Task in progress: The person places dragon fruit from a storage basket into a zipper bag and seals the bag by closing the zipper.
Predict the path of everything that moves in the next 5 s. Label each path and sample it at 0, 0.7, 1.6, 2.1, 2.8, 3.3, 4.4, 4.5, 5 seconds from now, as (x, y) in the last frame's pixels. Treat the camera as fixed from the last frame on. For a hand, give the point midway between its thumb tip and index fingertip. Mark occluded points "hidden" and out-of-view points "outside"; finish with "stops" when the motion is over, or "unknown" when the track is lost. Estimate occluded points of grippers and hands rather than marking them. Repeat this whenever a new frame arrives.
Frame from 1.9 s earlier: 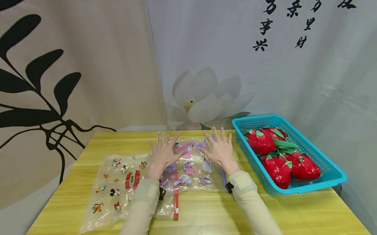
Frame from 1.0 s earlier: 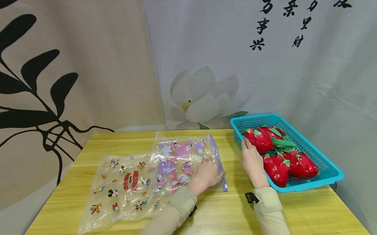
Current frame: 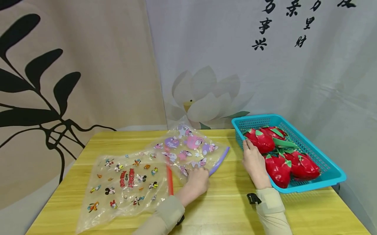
left hand: (202, 178) (186, 162) (183, 156) (175, 142) (173, 152) (171, 140) stops
right hand: (241, 146) (223, 152) (201, 157) (201, 166) (204, 161) (198, 169) (197, 168) (197, 171) (200, 167)

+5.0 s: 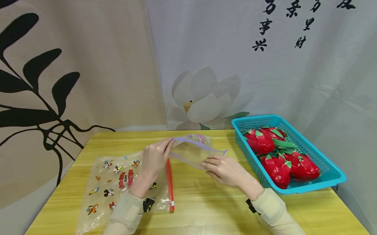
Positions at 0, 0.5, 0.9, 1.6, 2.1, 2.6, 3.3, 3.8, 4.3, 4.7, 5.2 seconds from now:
red dragon fruit: (259, 142) (259, 142) (259, 142) (259, 141) (259, 141) (259, 139) (262, 131) (259, 129) (254, 132) (242, 139) (228, 153)
right hand: (200, 168) (237, 129) (249, 136) (247, 143) (247, 142) (250, 139) (255, 133) (250, 133) (244, 137) (235, 145) (223, 159)

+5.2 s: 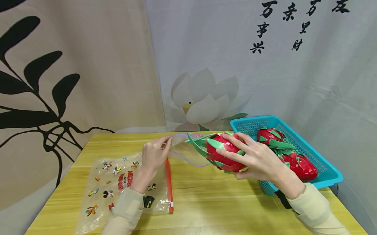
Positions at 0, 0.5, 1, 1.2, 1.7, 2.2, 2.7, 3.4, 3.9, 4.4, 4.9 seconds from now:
clear bag with purple zipper: (188, 148) (185, 148) (185, 145) (184, 144) (183, 143) (183, 142) (184, 141) (183, 140) (185, 141) (187, 142) (184, 142)
red dragon fruit: (226, 153) (219, 155) (211, 156) (209, 156) (207, 148) (204, 148) (200, 153) (197, 155) (196, 161) (195, 162) (198, 156)
left hand: (168, 138) (170, 139) (173, 139) (173, 140) (175, 143) (175, 143) (176, 143) (176, 143) (172, 140) (174, 142) (174, 145)
right hand: (222, 160) (215, 162) (207, 164) (204, 163) (202, 152) (199, 150) (194, 155) (192, 155) (189, 166) (188, 167) (192, 156)

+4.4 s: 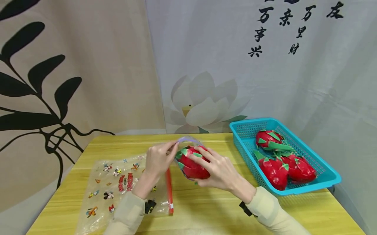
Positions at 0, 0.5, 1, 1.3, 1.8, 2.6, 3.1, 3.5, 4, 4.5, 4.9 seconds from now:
clear bag with purple zipper: (187, 143) (184, 144) (183, 146) (183, 147) (184, 148) (179, 151) (177, 153) (177, 151) stops
red dragon fruit: (195, 163) (197, 157) (200, 152) (201, 151) (202, 149) (196, 153) (193, 158) (189, 161) stops
left hand: (174, 143) (174, 146) (172, 150) (174, 151) (174, 151) (169, 141) (171, 143) (173, 143) (171, 141) (172, 142) (174, 144)
right hand: (188, 168) (191, 157) (195, 149) (195, 147) (197, 144) (192, 155) (185, 161) (178, 169) (178, 176) (178, 177) (179, 174)

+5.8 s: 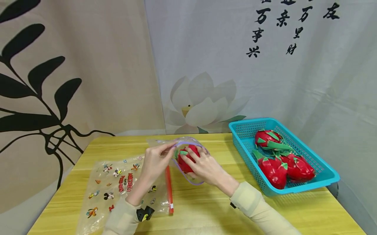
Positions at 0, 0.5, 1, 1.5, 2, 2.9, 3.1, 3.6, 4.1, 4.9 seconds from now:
right hand: (181, 164) (181, 166) (186, 171) (186, 168) (184, 161) stops

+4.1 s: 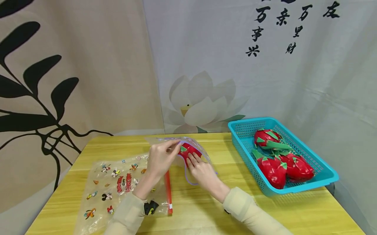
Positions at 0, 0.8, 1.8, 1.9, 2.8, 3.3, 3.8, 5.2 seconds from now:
red dragon fruit: (268, 140) (268, 140) (268, 140) (268, 139) (267, 138) (267, 139) (268, 137) (248, 132)
left hand: (177, 143) (177, 143) (174, 144) (175, 144) (173, 150) stops
right hand: (187, 162) (185, 162) (233, 131) (244, 126) (261, 138) (261, 139) (263, 136) (246, 136)

